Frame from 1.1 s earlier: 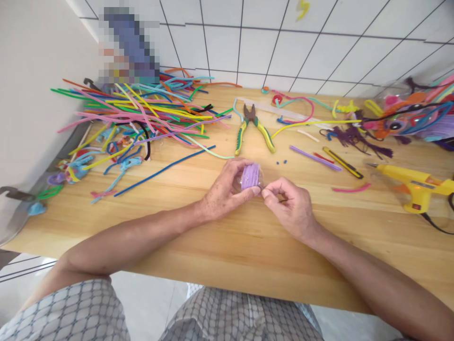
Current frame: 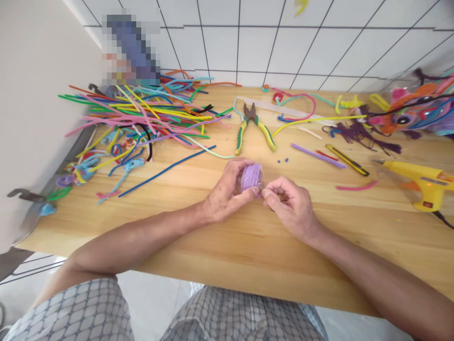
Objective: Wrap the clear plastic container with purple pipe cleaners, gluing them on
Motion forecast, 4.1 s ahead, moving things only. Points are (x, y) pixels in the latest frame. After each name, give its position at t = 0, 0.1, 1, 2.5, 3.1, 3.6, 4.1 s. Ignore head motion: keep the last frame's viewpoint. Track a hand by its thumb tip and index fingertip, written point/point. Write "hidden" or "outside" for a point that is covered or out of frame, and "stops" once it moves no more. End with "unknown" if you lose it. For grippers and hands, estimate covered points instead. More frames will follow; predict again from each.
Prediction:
clear container wrapped in purple pipe cleaners: (251, 177) (252, 178) (250, 175) (256, 184) (255, 187) (253, 183) (251, 180)
thin pointed metal tool: (279, 196) (280, 196) (278, 183) (284, 187) (281, 189) (317, 174) (341, 190)
left hand: (257, 192)/(255, 165) (258, 192)/(256, 165) (252, 178)/(249, 158) (258, 199)/(264, 170) (260, 203)/(272, 178) (255, 194)/(266, 173) (255, 193)/(259, 169)
right hand: (262, 191)/(268, 198) (261, 191)/(267, 198) (264, 185)/(272, 184) (267, 187)/(273, 185) (261, 191)/(272, 189) (303, 174)/(307, 177) (334, 193)/(334, 190)

